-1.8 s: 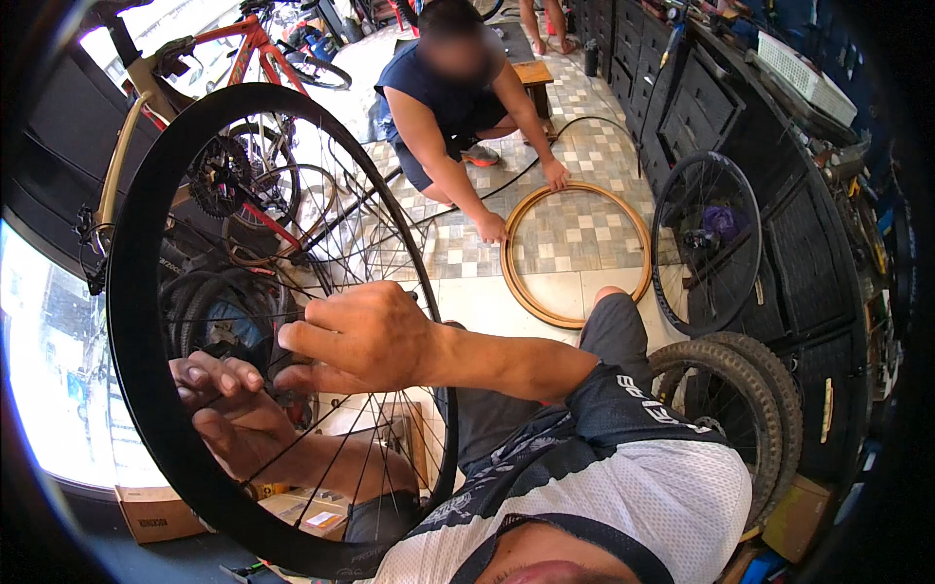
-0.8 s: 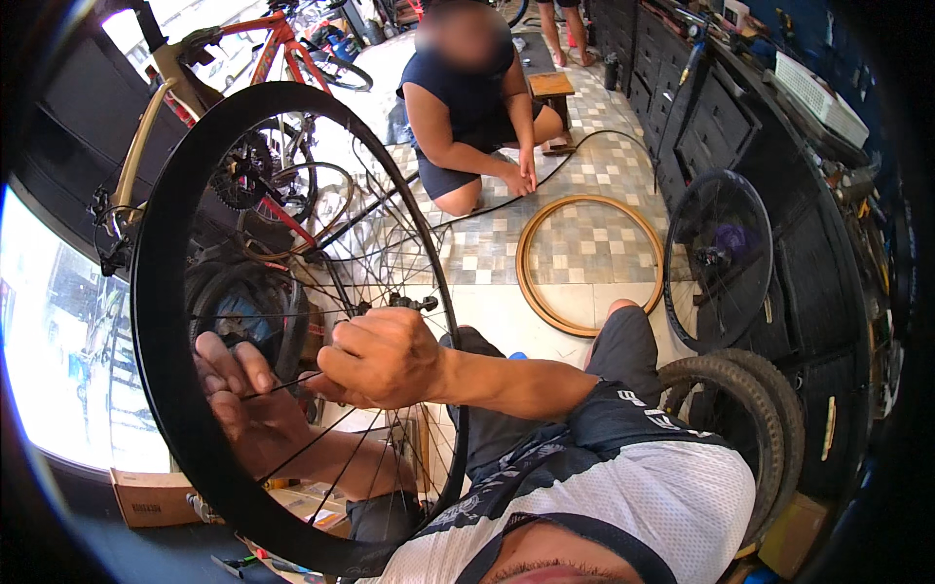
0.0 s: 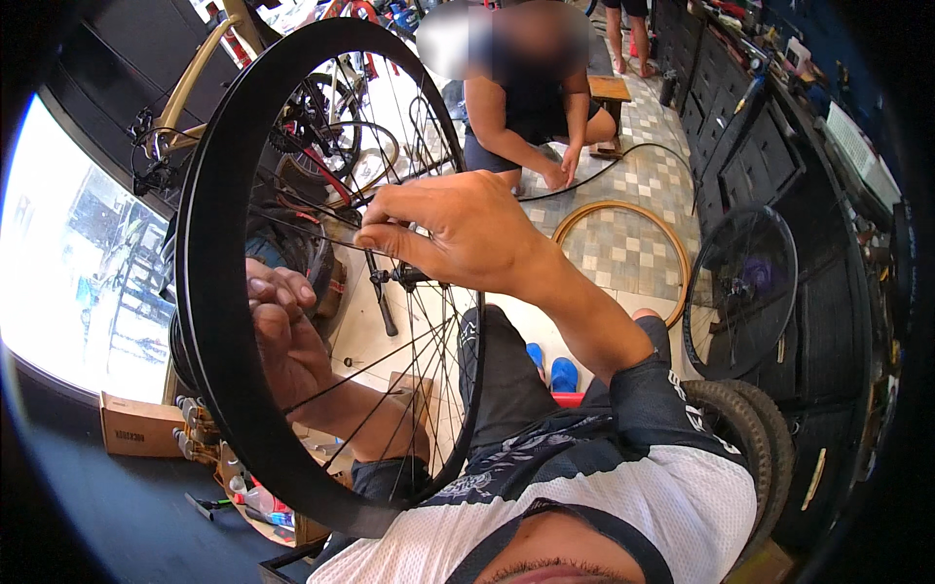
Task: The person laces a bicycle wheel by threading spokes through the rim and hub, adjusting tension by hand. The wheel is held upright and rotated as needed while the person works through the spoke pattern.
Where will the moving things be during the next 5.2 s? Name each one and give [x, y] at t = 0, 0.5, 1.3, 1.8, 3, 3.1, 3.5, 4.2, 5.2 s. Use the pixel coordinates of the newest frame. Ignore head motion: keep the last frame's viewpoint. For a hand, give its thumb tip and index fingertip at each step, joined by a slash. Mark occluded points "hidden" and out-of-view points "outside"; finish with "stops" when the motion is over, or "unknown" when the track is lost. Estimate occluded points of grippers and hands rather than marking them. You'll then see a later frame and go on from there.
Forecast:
black deep-rim bicycle wheel: [336, 274] [333, 276] [345, 285] [334, 286] [333, 278] [333, 278] [339, 294] [328, 284] [325, 279]
thin black spoke: hidden hidden hidden [323, 186] [319, 187] [319, 186] [407, 164] [512, 202] [494, 198]
left hand: [261, 328]/[250, 292] [244, 313]/[242, 266] [271, 192]/[298, 173] [252, 129]/[277, 125] [306, 113]/[311, 132] [295, 111]/[306, 129] [262, 174]/[277, 190] [377, 224]/[397, 233] [403, 256]/[416, 241]
right hand: [364, 243]/[376, 221] [351, 237]/[384, 238] [351, 248]/[376, 253] [339, 215]/[353, 185] [332, 191]/[342, 131] [336, 188]/[344, 138] [411, 176]/[425, 157] [528, 194]/[532, 171] [523, 167]/[525, 157]

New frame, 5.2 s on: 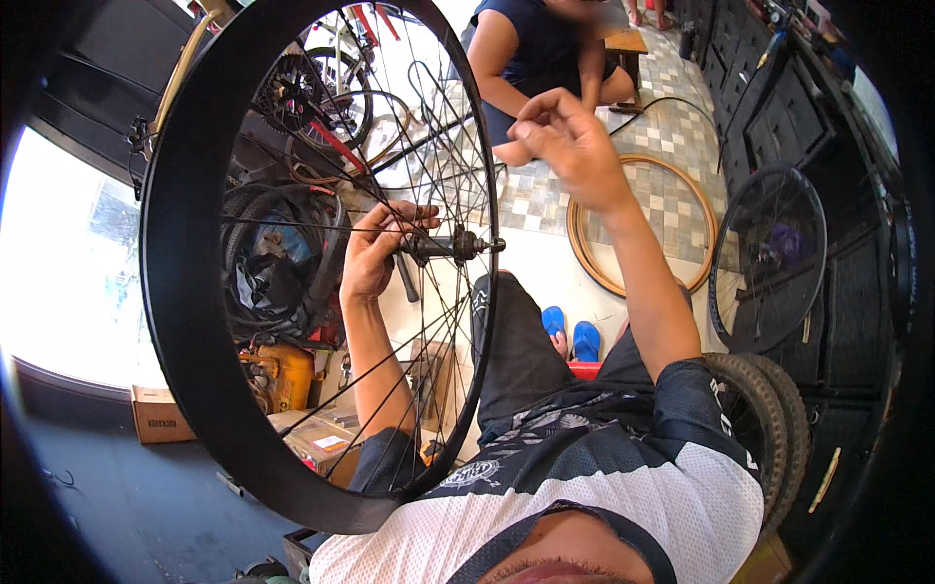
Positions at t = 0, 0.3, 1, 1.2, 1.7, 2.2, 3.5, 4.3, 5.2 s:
black deep-rim bicycle wheel: [321, 260] [323, 261] [327, 257] [332, 254] [340, 237] [328, 261] [319, 257] [329, 252] [337, 249]
thin black spoke: [489, 164] [465, 177] [454, 196] [469, 185] [497, 157] [518, 167] [468, 236] [391, 230] [444, 203]
left hand: [399, 229]/[414, 212] [404, 235]/[412, 212] [384, 247]/[397, 225] [384, 246]/[392, 224] [400, 239]/[408, 218] [379, 250]/[381, 225] [376, 237]/[381, 233] [269, 233]/[275, 233] [263, 219]/[266, 199]
right hand: [519, 127]/[521, 116] [472, 184]/[469, 163] [461, 207]/[466, 191] [474, 198]/[481, 183] [521, 154]/[508, 146] [548, 191]/[539, 181] [429, 235]/[439, 198] [446, 211]/[451, 193] [459, 212]/[436, 195]

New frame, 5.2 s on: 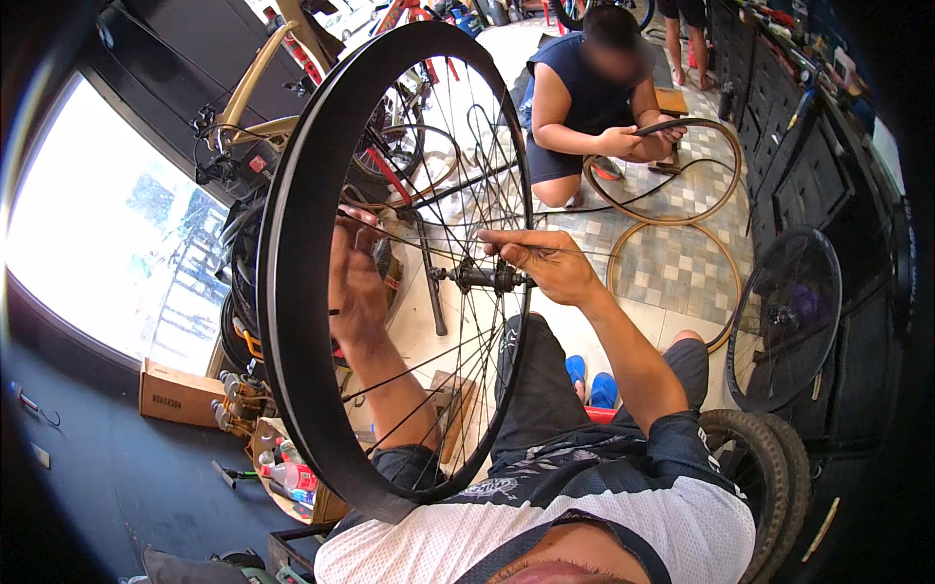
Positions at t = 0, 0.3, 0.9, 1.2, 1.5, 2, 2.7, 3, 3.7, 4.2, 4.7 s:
black deep-rim bicycle wheel: [394, 270] [391, 282] [393, 279] [397, 278] [402, 278] [404, 278] [405, 278] [403, 280] [396, 283] [372, 286] [365, 296]
thin black spoke: [489, 242] [486, 245] [541, 218] [462, 256] [378, 337] [378, 315] [376, 316] [379, 315] [387, 313] stops
left hand: [331, 232]/[334, 215] [307, 342]/[314, 294] [282, 327]/[305, 284] [284, 317]/[304, 287] [283, 327]/[288, 294] [276, 330]/[287, 298] [273, 331]/[286, 299] [275, 340]/[288, 305] [275, 344]/[286, 313] [305, 336]/[306, 302] [296, 331]/[309, 299]
right hand: [503, 251]/[482, 235] [484, 258]/[465, 246] [562, 198]/[540, 205] [507, 259]/[487, 235] [422, 354]/[394, 327] [426, 333]/[393, 302] [423, 336]/[394, 302] [425, 336]/[396, 305] [403, 324]/[409, 303] [408, 336]/[399, 301] [403, 325]/[394, 299]

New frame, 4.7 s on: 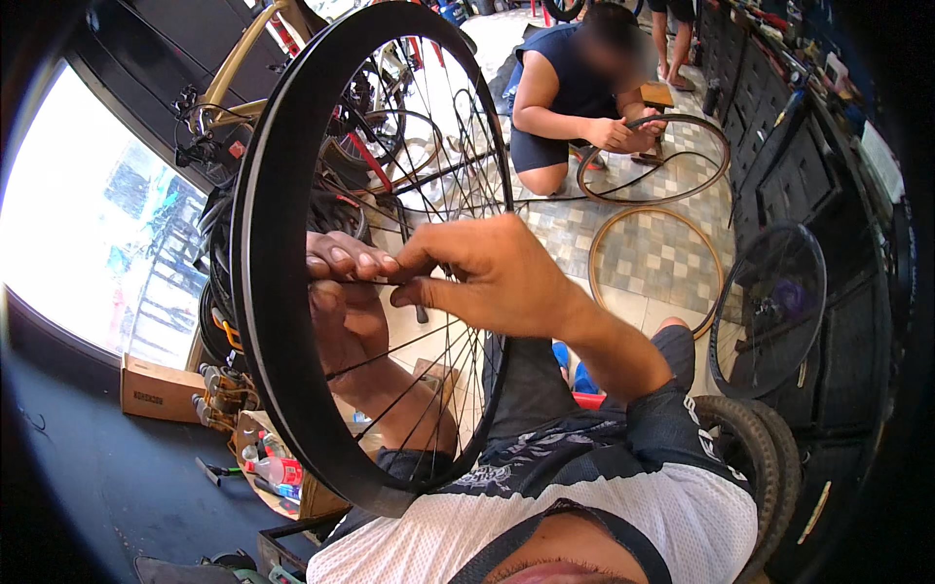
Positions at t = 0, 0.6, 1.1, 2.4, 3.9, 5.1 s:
black deep-rim bicycle wheel: [374, 258] [368, 261] [368, 259] [381, 257] [381, 259] [392, 250]
thin black spoke: hidden hidden hidden [408, 226] [402, 234] [372, 237]
left hand: [297, 295]/[312, 260] [299, 298]/[313, 262] [300, 293]/[313, 256] [278, 236]/[301, 149] [342, 206]/[317, 167] [292, 224]/[294, 179]
right hand: [406, 295]/[398, 267] [411, 287]/[392, 271] [413, 287]/[392, 269] [427, 228]/[421, 209] [417, 247]/[402, 223] [379, 250]/[395, 234]

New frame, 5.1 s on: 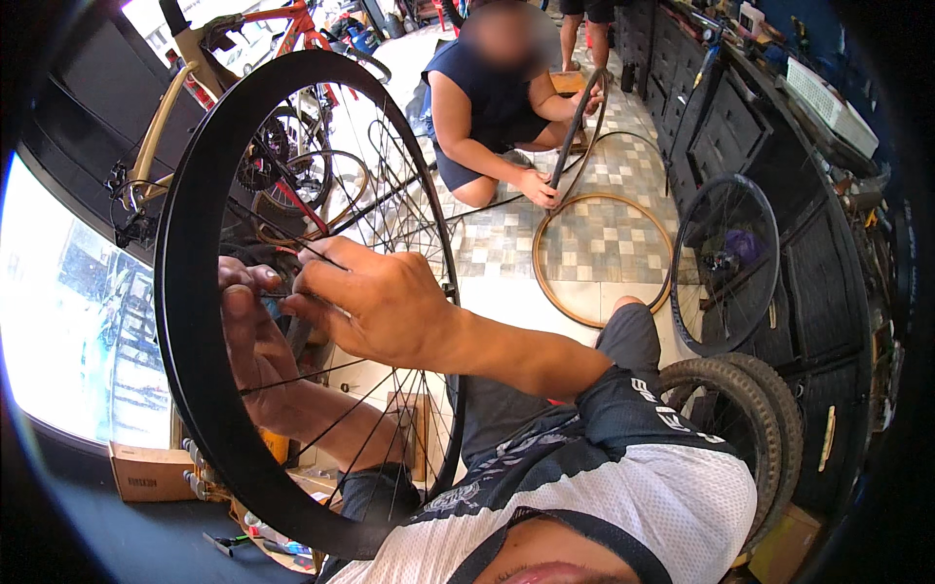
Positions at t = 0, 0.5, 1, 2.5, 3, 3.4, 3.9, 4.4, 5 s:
black deep-rim bicycle wheel: [311, 304] [317, 299] [328, 296] [329, 307] [312, 306] [315, 309] [301, 313] stops
thin black spoke: [289, 296] [291, 295] [293, 295] [349, 256] [329, 250] [339, 135] [412, 210] [498, 283] [460, 290]
left hand: [216, 299]/[211, 255] [236, 308]/[228, 262] [238, 316]/[230, 263] [253, 247]/[268, 226] [305, 176]/[295, 137] [328, 178]/[336, 140] [326, 218]/[334, 200] [366, 264]/[377, 240] [309, 293]/[361, 263]
right hand: [298, 307]/[310, 288] [301, 306]/[311, 286] [298, 300]/[322, 291] [368, 259]/[354, 237] [351, 263]/[333, 237] [344, 150]/[350, 117] [435, 185]/[434, 172] [547, 283]/[552, 274] [507, 295]/[510, 285]

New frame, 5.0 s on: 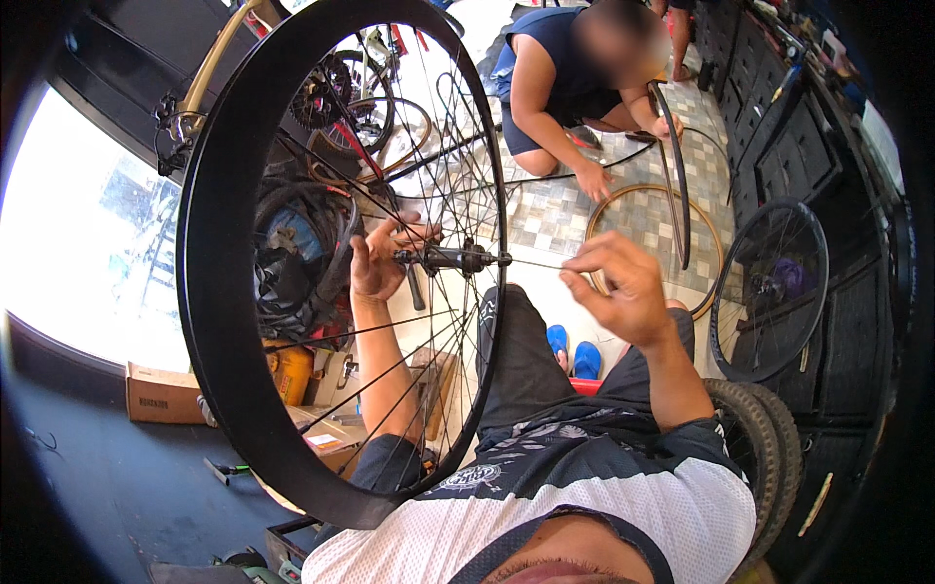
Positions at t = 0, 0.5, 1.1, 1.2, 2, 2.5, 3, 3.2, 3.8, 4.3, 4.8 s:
black deep-rim bicycle wheel: [343, 257] [350, 252] [354, 248] [354, 251] [358, 249] [393, 238] [386, 232] [381, 233] [379, 237] [375, 245] [344, 256]
thin black spoke: [519, 263] [455, 229] [408, 193] [398, 195] [458, 194] [447, 196] [450, 192] [475, 183] [430, 249] [367, 260] [386, 248]
left hand: [356, 240]/[415, 216] [390, 224]/[410, 228] [315, 206]/[336, 200] [329, 197]/[353, 192] [371, 193]/[383, 185] [270, 276]/[273, 185] [251, 272]/[275, 215] [251, 266]/[276, 218] [247, 267]/[272, 221] [247, 259]/[267, 216] [257, 241]/[283, 200]
right hand: [566, 277]/[570, 267] [471, 264]/[476, 240] [457, 238]/[456, 198] [454, 235]/[447, 190] [467, 204]/[445, 190] [461, 205]/[436, 195] [471, 201]/[443, 191] [507, 186]/[479, 182] [453, 279]/[449, 234] [392, 280]/[383, 251] [414, 263]/[400, 235]

